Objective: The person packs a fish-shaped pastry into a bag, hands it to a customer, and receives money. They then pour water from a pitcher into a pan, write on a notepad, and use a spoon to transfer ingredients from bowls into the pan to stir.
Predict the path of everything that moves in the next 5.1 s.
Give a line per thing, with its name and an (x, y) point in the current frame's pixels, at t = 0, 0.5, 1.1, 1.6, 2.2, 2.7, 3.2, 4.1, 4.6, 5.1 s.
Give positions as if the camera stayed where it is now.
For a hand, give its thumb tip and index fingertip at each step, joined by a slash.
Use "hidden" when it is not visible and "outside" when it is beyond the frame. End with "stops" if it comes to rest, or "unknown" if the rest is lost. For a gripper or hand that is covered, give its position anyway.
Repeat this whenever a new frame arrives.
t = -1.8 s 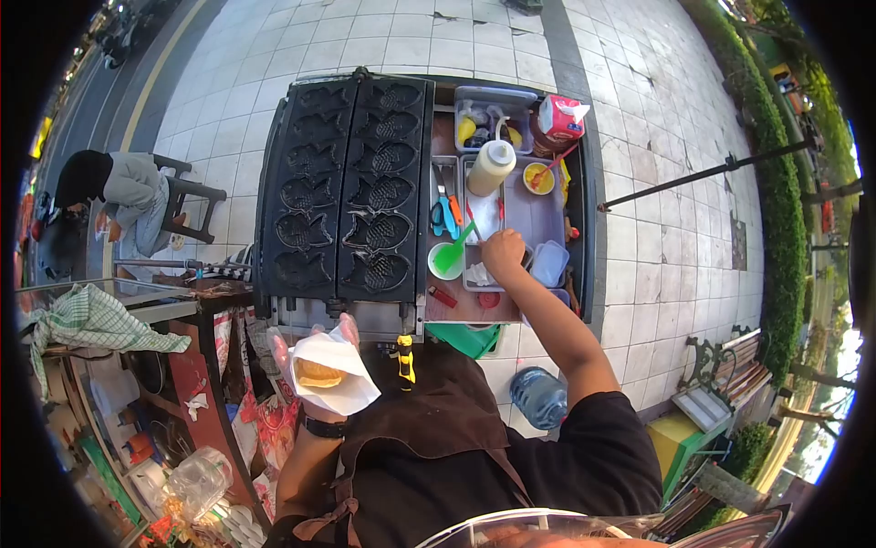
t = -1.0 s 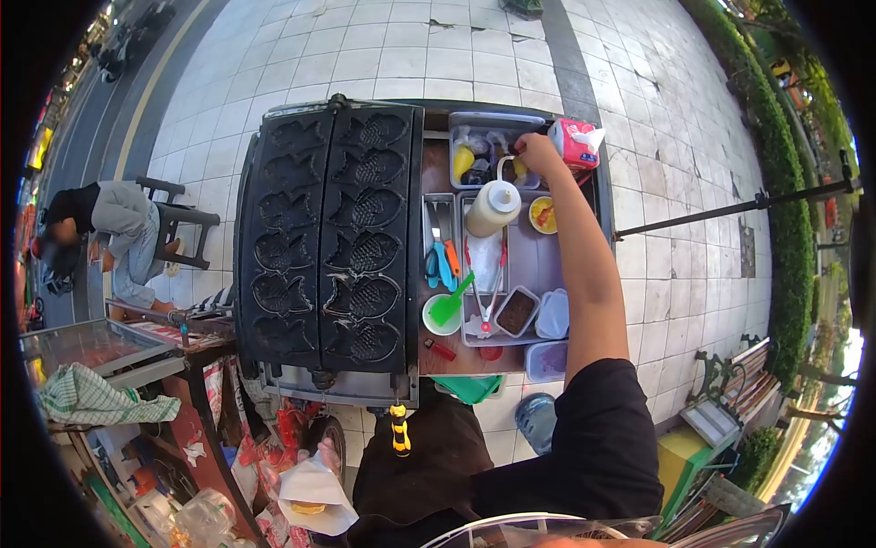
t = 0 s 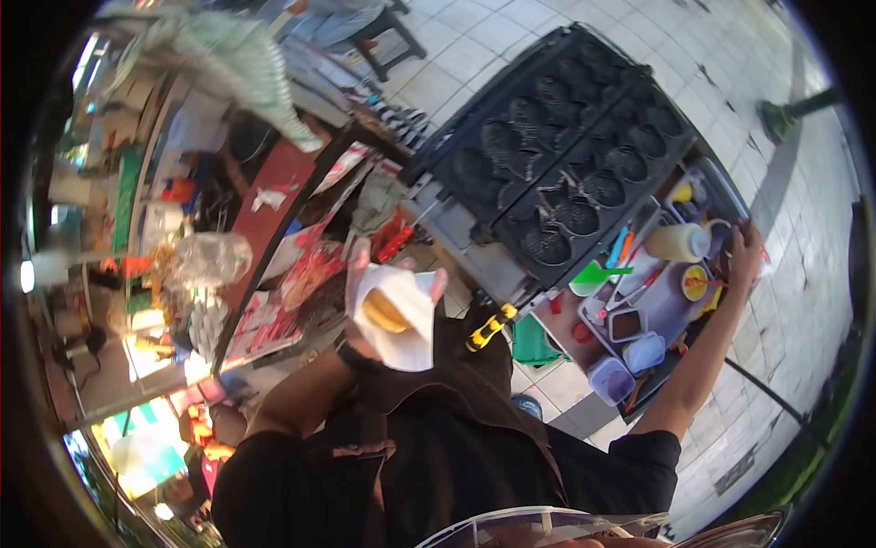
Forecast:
white paper pouch with pastry: (394, 315) (334, 315) (267, 353) (277, 345) (328, 303) (381, 326) (352, 316) (132, 292) (165, 281) (176, 282)
chocolate piping bag: (732, 248) (306, 347) (213, 298) (220, 303) (359, 354) (733, 236) hidden hidden hidden hidden
left hand: (366, 250)/(396, 267) (303, 272)/(336, 281) (243, 321)/(257, 315) (261, 310)/(269, 310) (319, 269)/(345, 283) (368, 270)/(410, 288) (306, 277)/(344, 285) (174, 294)/(165, 280) (172, 295)/(176, 287) (186, 303)/(184, 294)
right hand: (736, 227)/(744, 218) (280, 379)/(270, 349) (224, 371)/(226, 370) (226, 374)/(227, 372) (334, 396)/(332, 348) (730, 233)/(738, 227) (672, 271)/(689, 261) (120, 287)/(122, 274) (172, 285)/(164, 274) (185, 302)/(179, 295)

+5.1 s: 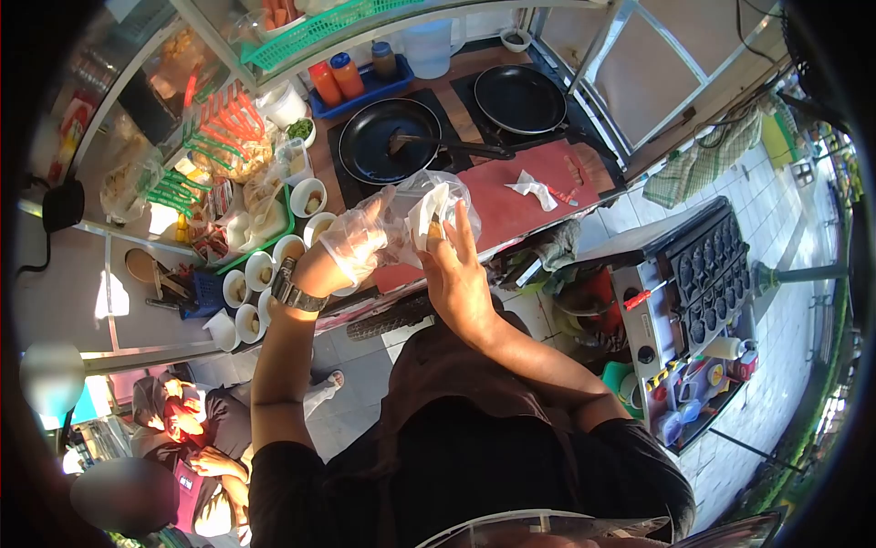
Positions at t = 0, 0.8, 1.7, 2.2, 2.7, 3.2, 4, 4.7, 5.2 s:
white paper pouch with pastry: (431, 215) (420, 235) (430, 245) (437, 251) (442, 245) (448, 247) (471, 243) (647, 276) (626, 296)
clear plastic carrier bag: (427, 219) (426, 226) (441, 228) (442, 231) (445, 228) (451, 223) (485, 193) (623, 235) (594, 246)
left hand: (384, 253)/(401, 238) (388, 247)/(394, 238) (411, 224)/(414, 207) (444, 209)/(442, 155) (448, 201)/(448, 165) (422, 204)/(413, 167) (398, 262)/(411, 260) (552, 228)/(608, 221) (531, 259)/(577, 236)
right hand: (427, 257)/(431, 241) (435, 219)/(445, 188) (435, 225)/(428, 167) (435, 209)/(438, 160) (459, 205)/(463, 194) (453, 184)/(458, 204) (502, 118)/(501, 158) (757, 234)/(706, 241) (750, 261)/(693, 268)

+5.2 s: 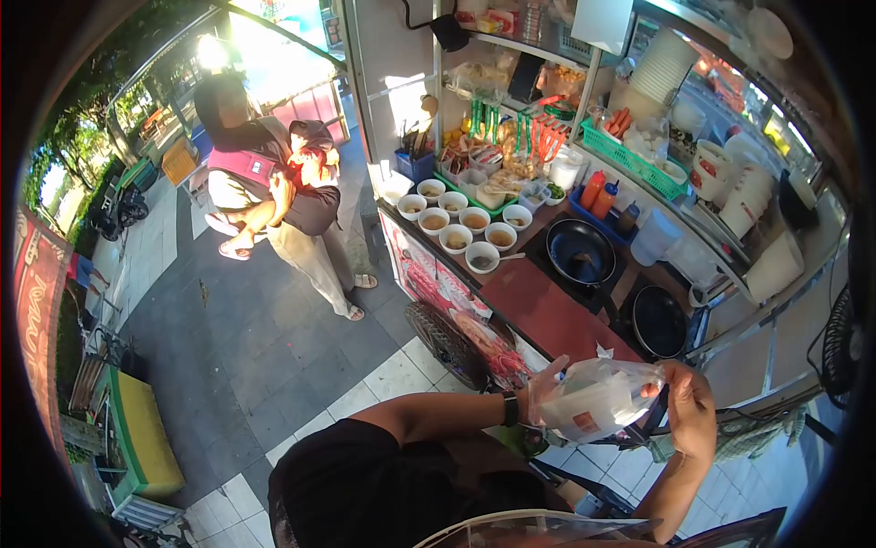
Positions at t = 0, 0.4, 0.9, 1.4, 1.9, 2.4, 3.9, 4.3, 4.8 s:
white paper pouch with pastry: (591, 408) (534, 370) (513, 342) (491, 337) (500, 346) (508, 348) (533, 335) (513, 298) (709, 417)
clear plastic carrier bag: (600, 400) (539, 362) (518, 335) (495, 329) (504, 339) (512, 341) (538, 330) (518, 293) (715, 416)
left hand: (568, 356)/(600, 380) (547, 326)/(584, 343) (528, 316)/(566, 334) (512, 306)/(552, 325) (518, 313)/(554, 330) (525, 316)/(564, 338) (543, 319)/(580, 352) (514, 314)/(550, 348) (629, 383)/(639, 409)
right hand: (688, 375)/(650, 387) (642, 326)/(610, 343) (606, 300)/(579, 326) (586, 292)/(562, 313) (591, 299)/(565, 317) (600, 308)/(573, 327) (596, 329)/(585, 334) (571, 309)/(561, 324) (704, 414)/(691, 419)

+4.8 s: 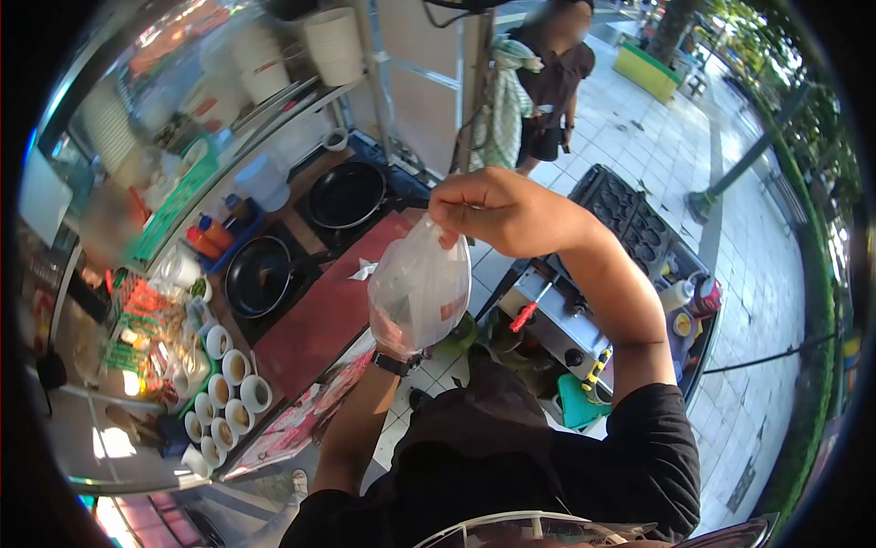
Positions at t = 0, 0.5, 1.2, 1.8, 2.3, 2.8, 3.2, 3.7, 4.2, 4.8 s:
white paper pouch with pastry: (420, 295) (630, 130) (596, 117) (595, 118) (600, 101) (574, 86) (555, 76) hidden hidden hidden
clear plastic carrier bag: (420, 285) (630, 124) (596, 114) (594, 114) (599, 98) (574, 83) (555, 73) hidden hidden hidden
folded banknotes: hidden (589, 73) (568, 103) (581, 95) (579, 82) (585, 119) (588, 160) (330, 415) (236, 478) (235, 494)
cart cash drawer: hidden hidden hidden hidden hidden hidden hidden (290, 454) (270, 453) (279, 468)
left hand: (388, 276)/(422, 258) (516, 186)/(553, 185) (515, 172)/(543, 170) (513, 170)/(541, 171) (526, 150)/(548, 149) unknown
right hand: (438, 217)/(441, 230) (585, 116)/(591, 134) (577, 94)/(576, 126) (588, 101)/(582, 113) (585, 80)/(580, 91) unknown

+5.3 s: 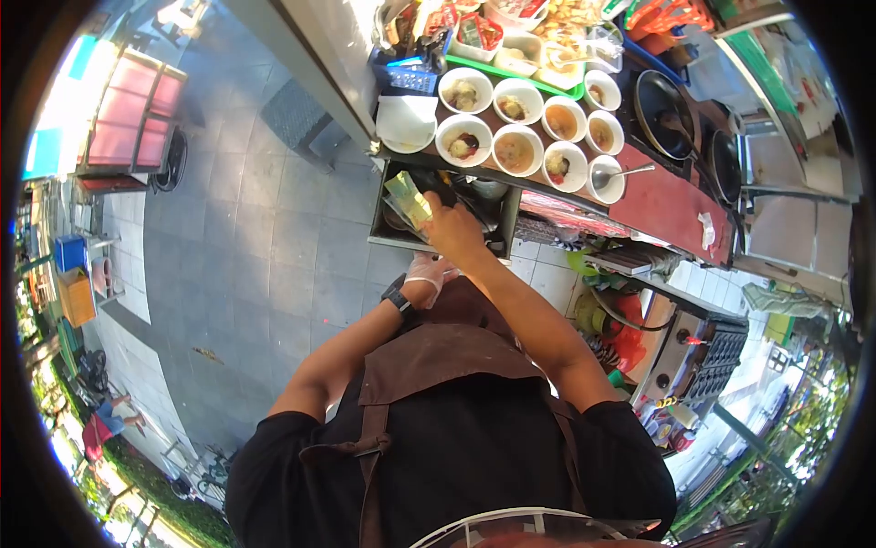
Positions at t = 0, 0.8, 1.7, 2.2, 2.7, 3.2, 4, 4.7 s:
crumpled white tissue: (706, 229) (706, 229) (632, 181) (633, 188) stops
translucent plastic pitcher: (713, 82) (713, 82) (713, 82) (712, 91) (744, 116) (764, 159) (768, 169) (761, 162)
small clear plastic cup: hidden hidden hidden (798, 118) (794, 115) (725, 114) (674, 101) (664, 97)
left hand: (447, 251)/(443, 243) (464, 209)/(463, 199) (644, 247)/(653, 222) (736, 245)/(735, 241) (828, 170)/(833, 162) (800, 167)/(796, 159) (731, 151)/(739, 111) (724, 147)/(734, 106)
right hand: (419, 225)/(429, 202) (663, 229)/(660, 215) (660, 199)/(658, 180) (733, 92)/(743, 87) (765, 120)/(769, 113) (777, 174)/(784, 164) (783, 176)/(786, 160) (777, 169)/(779, 153)

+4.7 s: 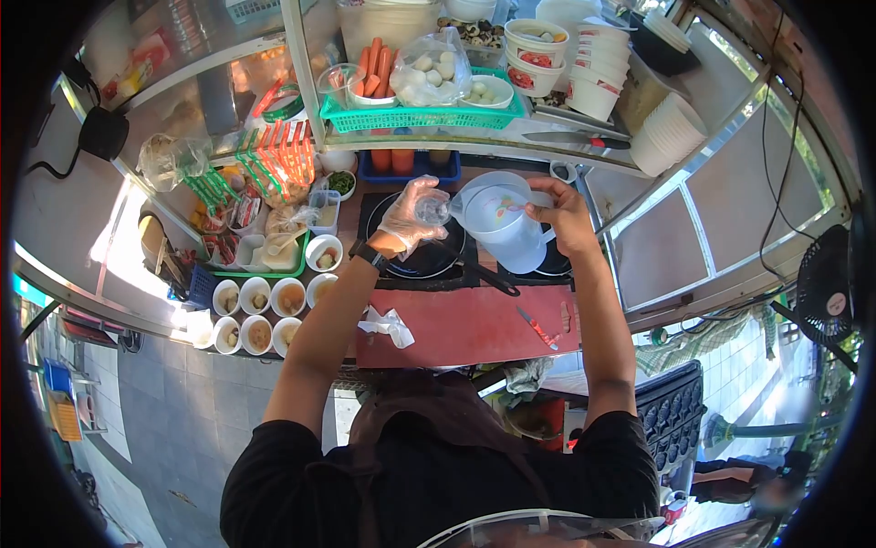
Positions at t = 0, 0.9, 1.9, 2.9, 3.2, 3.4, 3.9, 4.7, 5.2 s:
translucent plastic pitcher: (502, 219) (574, 243) (629, 255) (632, 248) (643, 253) (646, 270) (645, 275) (491, 152) hidden
small clear plastic cup: (431, 208) (395, 205) (544, 227) (542, 220) (527, 217) (522, 217) (516, 195) (478, 267) (613, 100)
left hand: (443, 238)/(438, 183) (399, 200)/(414, 192) (565, 251)/(584, 203) (569, 242)/(579, 198) (544, 218)/(559, 203) (546, 204)/(551, 202) (539, 214)/(547, 206) (510, 267)/(525, 253) (642, 109)/(641, 106)
right hand: (524, 211)/(528, 185) (614, 244)/(618, 222) (646, 250)/(653, 236) (651, 244)/(657, 231) (668, 262)/(674, 247) (677, 280)/(682, 264) (679, 288)/(683, 272) (522, 133)/(521, 130) (509, 403)/(512, 408)

